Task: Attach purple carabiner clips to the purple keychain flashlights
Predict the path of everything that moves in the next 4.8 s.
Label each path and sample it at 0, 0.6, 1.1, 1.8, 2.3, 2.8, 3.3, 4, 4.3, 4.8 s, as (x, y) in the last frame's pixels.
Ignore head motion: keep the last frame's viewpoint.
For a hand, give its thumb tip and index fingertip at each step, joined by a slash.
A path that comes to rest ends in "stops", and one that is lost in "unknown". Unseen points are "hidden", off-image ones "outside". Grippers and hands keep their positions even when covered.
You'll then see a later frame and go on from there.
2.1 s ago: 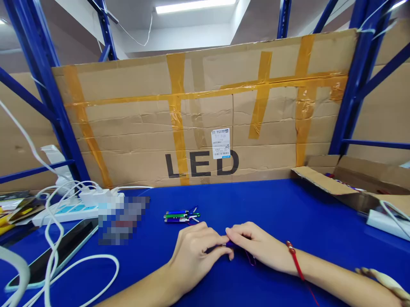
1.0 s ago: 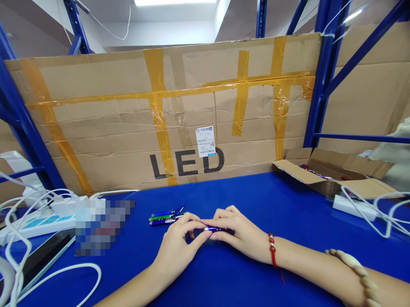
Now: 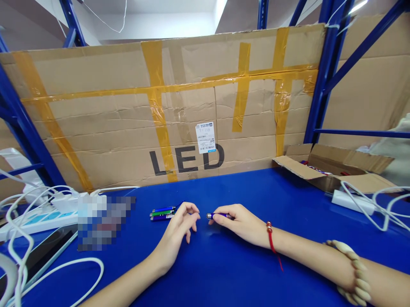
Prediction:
purple keychain flashlight body: (219, 216) (218, 221) (203, 211) (201, 206) (203, 207) (203, 210) (205, 218) (203, 219) (199, 216) (196, 218)
purple carabiner clip: (231, 245) (231, 245) (231, 245) (231, 245) (231, 245) (231, 245) (231, 245) (231, 245) (231, 245) (244, 228)
silver button battery: hidden hidden (209, 222) (209, 222) (210, 227) (219, 212) (222, 213) (208, 212) hidden hidden
left hand: (198, 211)/(200, 214) (208, 219)/(206, 222) (203, 214)/(195, 216) (197, 210)/(192, 211) (199, 214)/(205, 205) (202, 209)/(202, 216) (207, 213)/(207, 220) (208, 215)/(210, 217) (205, 212)/(207, 209) (201, 210)/(207, 208)
right hand: (211, 215)/(210, 224) (209, 230)/(207, 230) (217, 234)/(206, 207) (216, 232)/(207, 213) (213, 234)/(209, 230) (222, 215)/(216, 214) (222, 212)/(222, 214) (215, 215)/(207, 216) (225, 219)/(225, 211) (233, 222)/(234, 221)

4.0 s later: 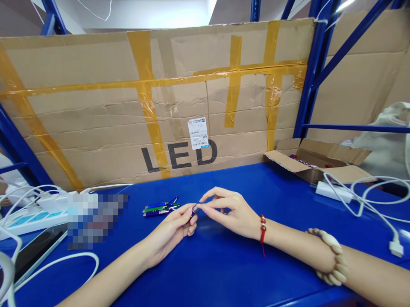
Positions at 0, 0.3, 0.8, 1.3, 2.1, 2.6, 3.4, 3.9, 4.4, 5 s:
purple carabiner clip: (221, 217) (221, 217) (233, 220) (227, 215) (222, 205) (217, 199) (219, 204) (213, 205) (210, 200) (215, 209)
left hand: (198, 209)/(200, 211) (196, 206)/(198, 203) (192, 204)/(198, 202) (190, 204)/(199, 205) stops
right hand: (205, 208)/(198, 210) (215, 212)/(216, 204) (223, 214)/(225, 213) (221, 209)/(224, 208) (219, 200)/(213, 196) (220, 202)/(214, 195) (222, 209)/(222, 204) (216, 209)/(217, 207) (211, 195)/(209, 198) (210, 199)/(208, 198)

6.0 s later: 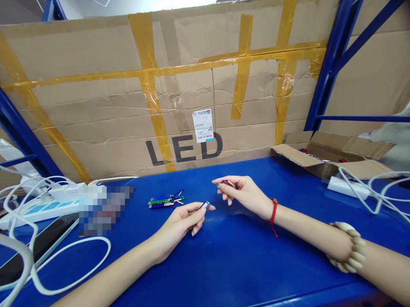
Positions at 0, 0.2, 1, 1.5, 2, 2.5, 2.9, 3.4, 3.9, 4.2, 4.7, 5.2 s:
purple keychain flashlight body: (201, 210) (201, 212) (202, 220) (203, 224) (202, 221) (195, 214) (201, 220) (201, 224) (196, 214) (199, 219) (200, 226) (199, 220)
purple carabiner clip: (227, 183) (219, 196) (223, 209) (224, 212) (217, 212) (213, 214) (221, 227) (208, 236) (211, 217) (215, 224) (211, 232) (211, 216)
small flashlight end cap: hidden (213, 199) (216, 215) (217, 220) (212, 217) (207, 207) (212, 216) (212, 221) (207, 208) (211, 214) (212, 222) (213, 214)
left hand: (207, 206)/(215, 208) (211, 209)/(218, 212) (212, 219)/(219, 216) (213, 224)/(221, 228) (206, 221)/(216, 214) (203, 211)/(209, 206) (209, 219)/(213, 221) (205, 224)/(212, 228) (204, 213)/(210, 210) (209, 217)/(214, 218) (206, 224)/(207, 232) (208, 219)/(216, 217)
right hand: (217, 187)/(211, 183) (214, 201)/(207, 196) (217, 223)/(219, 215) (218, 228)/(218, 220) (210, 227)/(220, 222) (208, 209)/(208, 200) (210, 218)/(213, 218) (208, 222)/(218, 230) (212, 208)/(210, 203) (213, 216)/(214, 214) (209, 226)/(216, 225) (208, 216)/(219, 223)

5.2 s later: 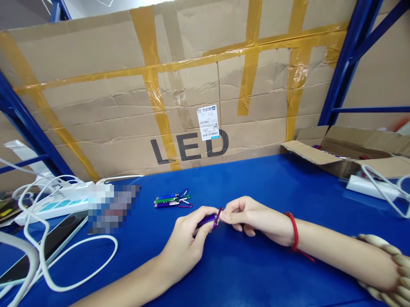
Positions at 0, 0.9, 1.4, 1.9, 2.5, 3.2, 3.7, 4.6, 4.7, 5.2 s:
purple keychain flashlight body: (206, 221) (203, 218) (202, 220) (200, 223) (196, 221) (191, 218) (195, 213) (198, 217) stops
purple carabiner clip: (218, 217) (221, 191) (216, 199) (210, 199) (212, 206) (207, 208) (208, 203) (213, 211) stops
small flashlight end cap: (221, 215) (222, 203) (222, 206) (215, 210) (210, 217) (199, 210) (205, 211) (207, 213) (208, 213) (210, 214)
left hand: (215, 220)/(223, 219) (211, 218)/(219, 214) (209, 220)/(217, 215) (213, 214)/(215, 205) (209, 212)/(209, 227) (208, 210)/(211, 202) (211, 212)/(214, 203) (206, 211)/(205, 230) (207, 213)/(206, 232) (209, 215)/(211, 230)
right hand: (215, 217)/(227, 225) (220, 196)/(220, 200) (218, 192)/(215, 202) (215, 203)/(209, 210) (211, 223)/(213, 218) (216, 212)/(206, 208) (219, 211)/(210, 209) (218, 218)/(208, 206) (217, 221)/(210, 209) (219, 220)/(214, 213)

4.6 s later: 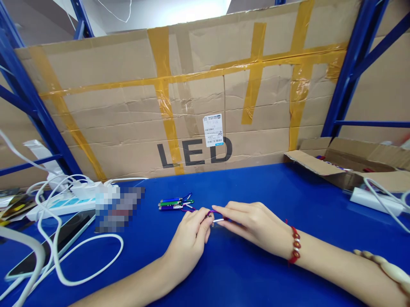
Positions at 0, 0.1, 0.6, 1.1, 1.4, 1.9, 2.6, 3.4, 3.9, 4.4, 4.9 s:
purple carabiner clip: (217, 216) (217, 218) (219, 218) (220, 215) (220, 210) (217, 212) (215, 209) (215, 214) (224, 208) stops
small flashlight end cap: (211, 217) (212, 217) (214, 218) (216, 220) (220, 219) (219, 218) (215, 217) (221, 228) (216, 213) (220, 223) hidden
left hand: (210, 215)/(209, 234) (211, 217)/(210, 236) (213, 219)/(215, 235) (219, 222)/(219, 232) (219, 221)/(224, 220) (219, 222)/(219, 223) (215, 216)/(219, 222) (225, 228)/(226, 237) (218, 214)/(219, 217) (223, 222)/(226, 225) (213, 218)/(213, 206)
right hand: (222, 222)/(212, 211) (221, 225)/(213, 214) (223, 225)/(218, 217) (225, 217)/(220, 214) (225, 216)/(219, 209) (224, 218)/(216, 208) (221, 213)/(209, 209) (220, 215)/(206, 214) (226, 204)/(222, 208) (220, 221)/(216, 223) (224, 204)/(225, 209)

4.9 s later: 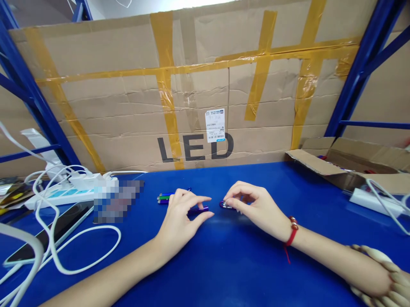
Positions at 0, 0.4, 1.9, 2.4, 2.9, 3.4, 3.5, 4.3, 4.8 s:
purple keychain flashlight body: (199, 211) (199, 214) (212, 227) (212, 220) (209, 215) stops
small flashlight end cap: hidden hidden (221, 225) (222, 218) (217, 214) stops
left hand: (212, 214)/(213, 202) (204, 211)/(207, 213) (213, 227)/(220, 231) (212, 223)/(225, 220) (209, 218)/(219, 215) (210, 222)/(221, 217) (210, 222)/(220, 217) (210, 223)/(222, 219) (212, 222)/(224, 215)
right hand: (224, 199)/(225, 204) (223, 202)/(224, 206) (221, 232)/(227, 232) (218, 221)/(230, 228) (215, 213)/(226, 222) (214, 217)/(224, 223) (214, 214)/(224, 221) (215, 213)/(214, 211) (214, 217)/(216, 217)

